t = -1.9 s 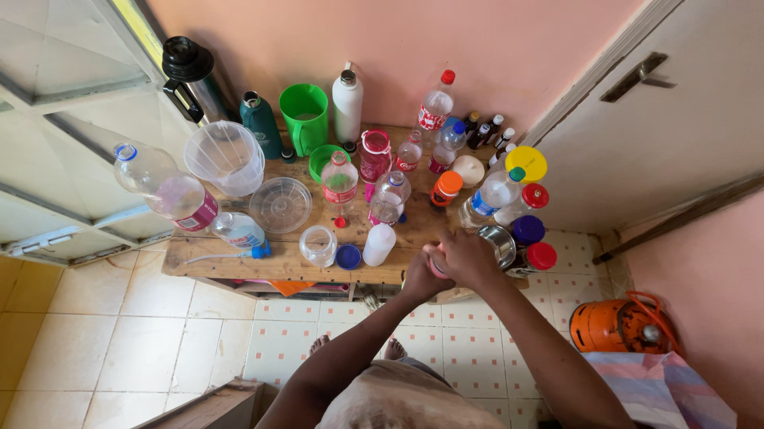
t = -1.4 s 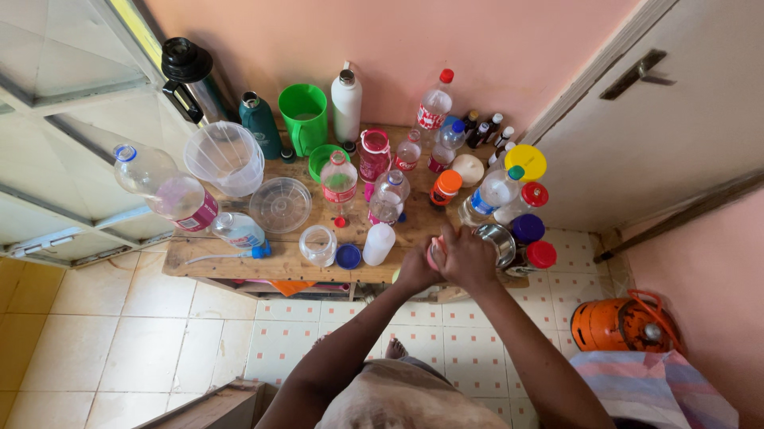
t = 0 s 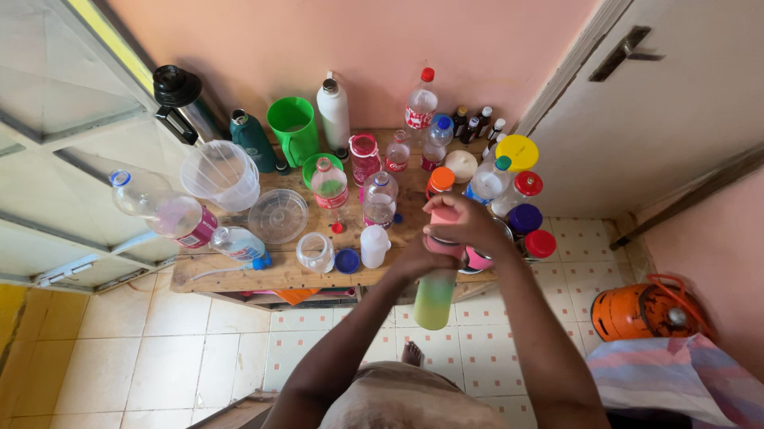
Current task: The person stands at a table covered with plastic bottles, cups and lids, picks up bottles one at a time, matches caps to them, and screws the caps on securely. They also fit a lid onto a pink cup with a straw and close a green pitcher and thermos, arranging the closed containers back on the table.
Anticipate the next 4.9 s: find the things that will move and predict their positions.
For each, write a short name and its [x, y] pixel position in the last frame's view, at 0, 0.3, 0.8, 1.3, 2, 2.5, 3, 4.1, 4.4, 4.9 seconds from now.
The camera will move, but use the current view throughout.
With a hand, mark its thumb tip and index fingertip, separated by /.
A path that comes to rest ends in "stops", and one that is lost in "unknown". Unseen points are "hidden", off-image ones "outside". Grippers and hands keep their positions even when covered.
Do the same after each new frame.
pink and green bottle with pink lid: [439, 272] [440, 257] [434, 248] [443, 226] [451, 222] [450, 217] [445, 221] stops
frosted white plastic bottle: [374, 247] [374, 247] [374, 247] [374, 247] [374, 247] [374, 247] [374, 247] [360, 253] stops
left hand: [455, 265]/[452, 240] [457, 257]/[442, 234] [442, 254]/[443, 231] [449, 239]/[434, 205] [460, 234]/[448, 204] [454, 251]/[428, 212] [412, 294]/[404, 274] [389, 270]/[338, 244] [389, 266]/[339, 237] [380, 263]/[361, 241]
right hand: [428, 229]/[431, 208] [421, 223]/[430, 202] [436, 228]/[433, 196] [430, 231]/[446, 194] [443, 225]/[457, 190] [441, 221]/[455, 194] [404, 243]/[402, 231] [382, 264]/[375, 251] [381, 265]/[382, 249] [393, 256]/[393, 242]

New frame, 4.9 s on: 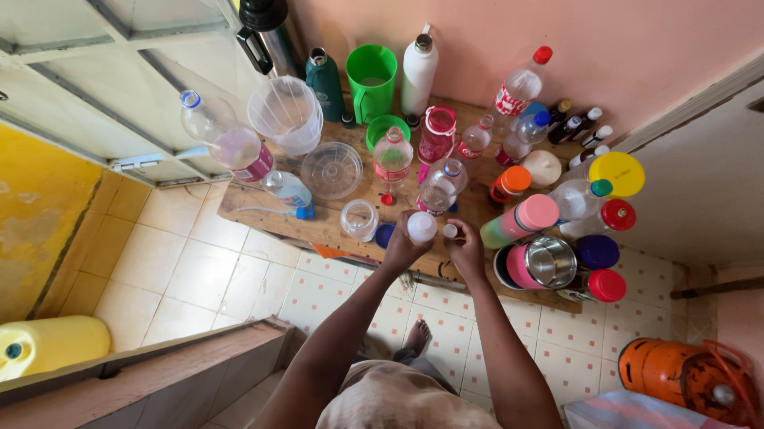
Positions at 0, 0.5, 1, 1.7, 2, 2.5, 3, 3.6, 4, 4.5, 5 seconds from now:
frosted white plastic bottle: [419, 229] [423, 233] [435, 237] [436, 241] [434, 241] [434, 238] [435, 235] [422, 239] [432, 239] [437, 261] [448, 256]
small white cap: [450, 231] [456, 221] [478, 219] [468, 226] [459, 227] [454, 224] [446, 224] [439, 221] [454, 209] [457, 210] hidden
left hand: [433, 241]/[420, 214] [438, 241]/[423, 213] [456, 249]/[436, 216] [452, 256]/[443, 218] [452, 254]/[444, 218] [454, 249]/[441, 214] [455, 249]/[447, 211] [445, 252]/[441, 206] [459, 254]/[449, 208] [467, 260]/[456, 214] [475, 270]/[467, 234]
right hand: [445, 236]/[450, 221] [448, 229]/[455, 212] [471, 228]/[488, 206] [466, 245]/[469, 215] [456, 247]/[449, 219] [444, 241]/[448, 218] [428, 237]/[443, 200] [442, 246]/[437, 210] [445, 257]/[462, 190] [455, 215]/[455, 195] [461, 204]/[461, 195]

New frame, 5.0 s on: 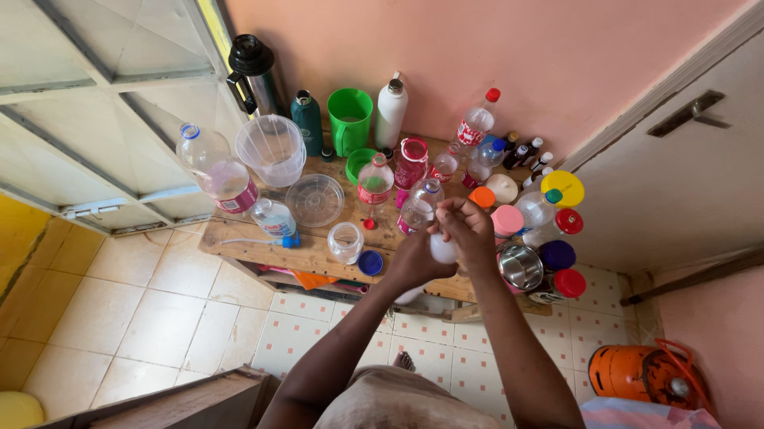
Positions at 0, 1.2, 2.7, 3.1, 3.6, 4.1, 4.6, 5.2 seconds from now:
frosted white plastic bottle: [432, 260] [442, 283] [472, 277] stops
small blue cap: hidden hidden [435, 230] [435, 230] [435, 230] [435, 230] [429, 240] [423, 251]
left hand: [456, 273]/[446, 243] [465, 296]/[462, 260] [480, 299]/[475, 257] [479, 298]/[474, 259] [476, 299]/[466, 255] [439, 284]/[434, 257] [423, 260]/[396, 227] [429, 251]/[398, 215]
right hand: [440, 213]/[439, 207] [450, 225]/[438, 216] [482, 266]/[481, 261] [480, 267]/[482, 259] [477, 264]/[481, 259] [437, 265]/[443, 252] [430, 256]/[435, 231] [421, 250]/[420, 244]

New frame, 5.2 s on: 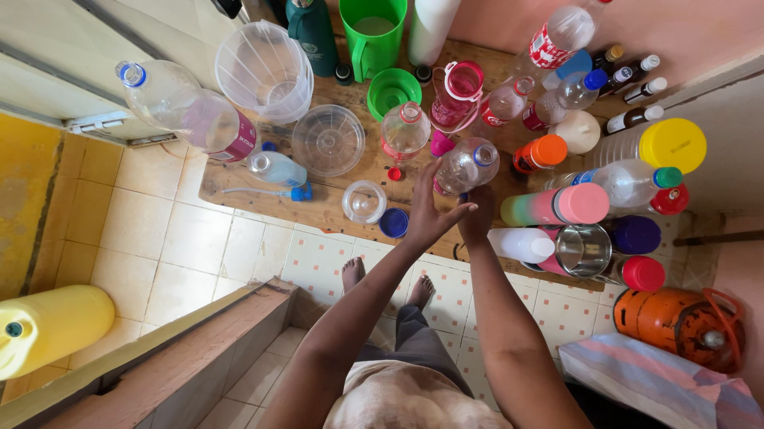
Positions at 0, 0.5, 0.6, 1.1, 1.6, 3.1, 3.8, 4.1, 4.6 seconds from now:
clear bottle with purple label and blue neck ring: [464, 167] [474, 162] [477, 162] [467, 181] [446, 203] [456, 208] [448, 245] [449, 223] [463, 232]
small blue cap: [464, 197] [462, 213] [462, 217] [473, 215] [519, 210] [512, 204] [502, 247] hidden hidden
left hand: [473, 209]/[436, 159] [486, 191]/[449, 142] [489, 189]/[453, 140] [477, 195]/[452, 161] [467, 210]/[445, 164] [476, 215]/[459, 169] [454, 258]/[477, 201] [470, 237]/[465, 183] [479, 252]/[481, 196]
right hand: [461, 193]/[461, 185] [457, 210]/[468, 200] [453, 216]/[452, 208] [465, 215]/[468, 207] [502, 216]/[522, 189] [501, 215]/[509, 182] [485, 255]/[507, 223] [500, 191]/[515, 198] [501, 208]/[514, 206]

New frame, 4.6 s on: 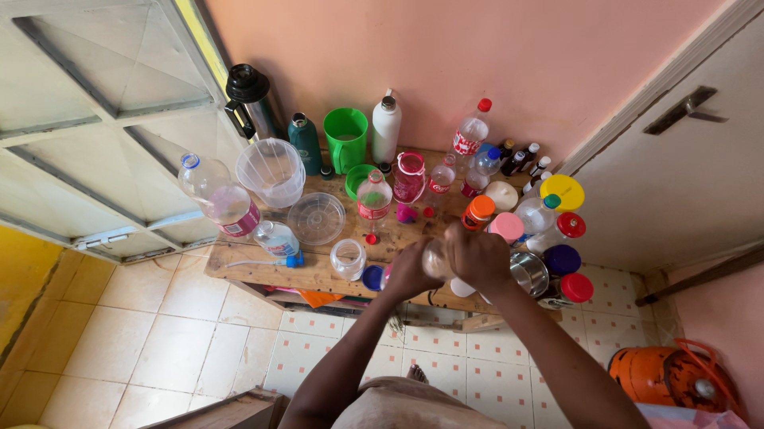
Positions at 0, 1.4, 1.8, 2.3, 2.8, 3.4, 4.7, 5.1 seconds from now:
clear bottle with purple label and blue neck ring: [425, 263] [417, 280] [413, 274] [433, 248] [466, 217] [465, 224] [465, 234] [465, 234]
small blue cap: hidden hidden hidden [446, 220] [487, 188] [483, 205] stops
small red cap: [429, 212] [429, 212] [429, 212] [429, 212] [429, 212] [429, 212] [427, 228] [421, 241]
left hand: [443, 287]/[437, 243] [426, 301]/[431, 261] [431, 282]/[419, 256] [440, 267]/[428, 235] [468, 235]/[460, 207] [467, 239]/[458, 204] [402, 264]/[397, 260] [407, 239]/[403, 228]
right hand: [447, 237]/[455, 234] [421, 261]/[434, 260] [425, 245]/[435, 253] [434, 230]/[452, 228] [485, 211]/[484, 192] [498, 214]/[503, 189] [420, 248]/[419, 234] [418, 240]/[421, 236]

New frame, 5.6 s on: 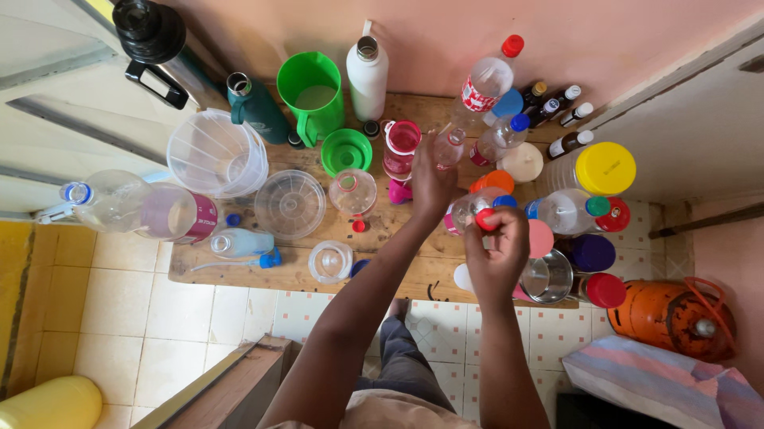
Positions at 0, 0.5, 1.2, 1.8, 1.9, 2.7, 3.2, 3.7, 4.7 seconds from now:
small Coca-Cola bottle: [448, 147] [463, 156] [453, 191] [407, 239] [403, 244] [406, 242] [411, 284] [422, 313] [407, 300]
small red cap: [486, 219] [514, 207] [499, 194] [448, 212] [446, 211] [428, 230] [435, 240] [444, 238] [424, 217]
left hand: [450, 167]/[432, 134] [474, 167]/[441, 129] [474, 200]/[451, 164] [444, 250]/[431, 209] [439, 248]/[425, 207] [437, 250]/[421, 209] [431, 289]/[445, 240] [430, 295]/[454, 268] [437, 279]/[440, 257]
right hand: [467, 219]/[486, 217] [498, 212]/[519, 187] [486, 208]/[502, 179] [450, 241]/[437, 210] [441, 235]/[431, 206] [417, 260]/[410, 222] [434, 271]/[422, 236] [449, 265]/[417, 235] [431, 225]/[421, 208]

